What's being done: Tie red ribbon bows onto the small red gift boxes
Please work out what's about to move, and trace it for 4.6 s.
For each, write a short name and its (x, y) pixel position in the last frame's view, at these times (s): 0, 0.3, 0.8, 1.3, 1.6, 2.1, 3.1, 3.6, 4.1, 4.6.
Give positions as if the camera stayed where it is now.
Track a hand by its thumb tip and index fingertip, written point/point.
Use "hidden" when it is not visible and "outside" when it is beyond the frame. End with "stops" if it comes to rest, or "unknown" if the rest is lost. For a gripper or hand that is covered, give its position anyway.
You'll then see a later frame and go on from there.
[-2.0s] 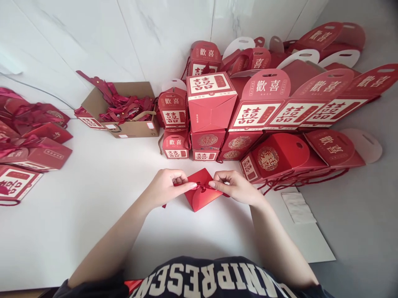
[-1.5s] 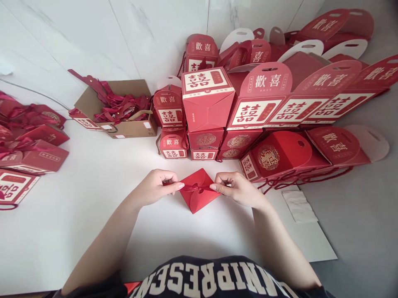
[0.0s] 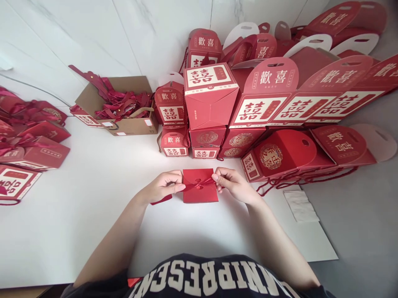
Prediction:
small red gift box: (200, 186) (199, 186) (198, 191) (198, 189) (198, 190) (195, 191) (195, 194) stops
left hand: (186, 185)/(174, 193) (182, 190)/(176, 197) (187, 189)/(187, 193) (190, 179)/(188, 185) (188, 185)/(185, 191) (195, 188)/(198, 182) (196, 187)/(188, 181) (195, 191)/(184, 184) (196, 187)/(186, 183) (191, 190)/(194, 188)
right hand: (213, 176)/(220, 186) (215, 177)/(219, 187) (212, 180)/(216, 189) (213, 178)/(216, 188) (212, 179)/(215, 188) (216, 190)/(212, 191) (200, 178)/(199, 179) (197, 185)/(197, 184) (201, 189)/(195, 193) (201, 189)/(197, 191)

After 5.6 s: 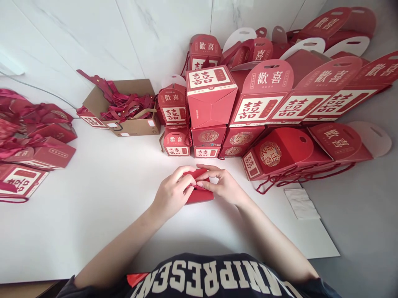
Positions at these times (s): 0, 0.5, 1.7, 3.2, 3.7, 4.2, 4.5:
left hand: (189, 182)/(193, 187) (188, 184)/(185, 188) (185, 185)/(183, 177) (183, 178)/(180, 189) stops
right hand: (198, 183)/(195, 181) (201, 184)/(199, 184) (209, 179)/(209, 178) (203, 180)/(208, 190) (208, 181)/(211, 182) (210, 191)/(224, 198) (213, 184)/(225, 195)

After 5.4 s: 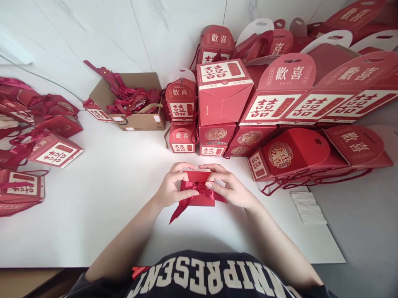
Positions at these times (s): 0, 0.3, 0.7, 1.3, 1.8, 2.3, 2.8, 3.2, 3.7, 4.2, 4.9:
small red gift box: (198, 189) (198, 188) (198, 189) (200, 186) (200, 184) (200, 186) (201, 188) (205, 183) stops
red satin bow ribbon: (198, 187) (197, 187) (197, 188) (198, 185) (199, 182) (199, 184) (200, 186) (205, 181) (204, 179) (205, 179) (207, 177)
left hand: (197, 190)/(188, 190) (196, 197)/(198, 182) (196, 195)/(197, 184) (187, 175)/(184, 187) (188, 176)/(185, 186) (191, 180)/(177, 190) (197, 181)/(180, 189) (191, 184)/(184, 180) (190, 191)/(188, 201) (186, 193)/(181, 203) (200, 175)/(201, 169)
right hand: (207, 185)/(209, 191) (209, 182)/(211, 191) (211, 180)/(214, 192) (215, 177)/(219, 187) (222, 173)/(222, 179) (216, 183)/(230, 194) (218, 192)/(229, 204) (231, 185)/(224, 178) (218, 179)/(222, 183) (218, 171)/(224, 181) (217, 161)/(219, 163)

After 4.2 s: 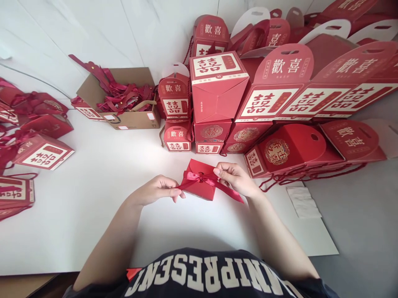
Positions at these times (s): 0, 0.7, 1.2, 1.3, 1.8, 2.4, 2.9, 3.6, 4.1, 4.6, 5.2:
left hand: (182, 193)/(177, 203) (196, 175)/(197, 169) (195, 178)/(180, 183) (195, 174)/(178, 180) (198, 171)/(181, 178) (195, 175)/(185, 181) (193, 172)/(182, 180) (195, 189)/(188, 184) (194, 191)/(190, 183) (193, 191)/(187, 183) (200, 178)/(185, 181)
right hand: (214, 170)/(221, 179) (213, 160)/(215, 161) (218, 178)/(226, 187) (217, 180)/(229, 192) (217, 185)/(231, 197) (227, 187)/(230, 194) (223, 190)/(228, 195) (236, 177)/(224, 167) (211, 173)/(218, 182) (213, 173)/(216, 182) (208, 169)/(211, 184)

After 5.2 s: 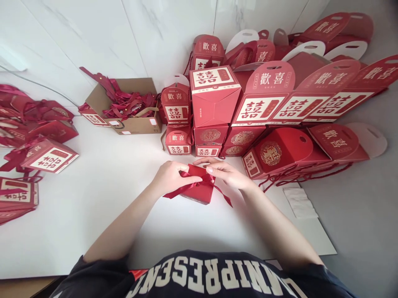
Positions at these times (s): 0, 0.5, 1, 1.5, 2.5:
red satin bow ribbon: (200, 180) (198, 182) (193, 184) (197, 184) (200, 182)
left hand: (200, 179)/(186, 183) (196, 191)/(184, 184) (189, 186)/(185, 184) (189, 180)/(182, 184) (191, 177)/(185, 178)
right hand: (207, 169)/(210, 184) (206, 158)/(203, 167) (195, 184)/(196, 184) (206, 189)/(208, 181) (230, 192)/(227, 197)

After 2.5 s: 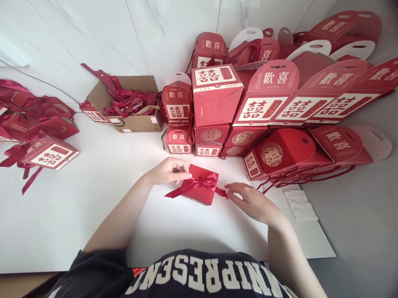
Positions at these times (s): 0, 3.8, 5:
small red gift box: (200, 185) (102, 157) (86, 144)
red satin bow ribbon: (200, 182) (85, 151) (73, 134)
left hand: (191, 176)/(185, 178) (114, 171)/(83, 160) (62, 155)/(31, 155)
right hand: (230, 193)/(226, 197) (205, 197)/(203, 197) (204, 197)/(202, 198)

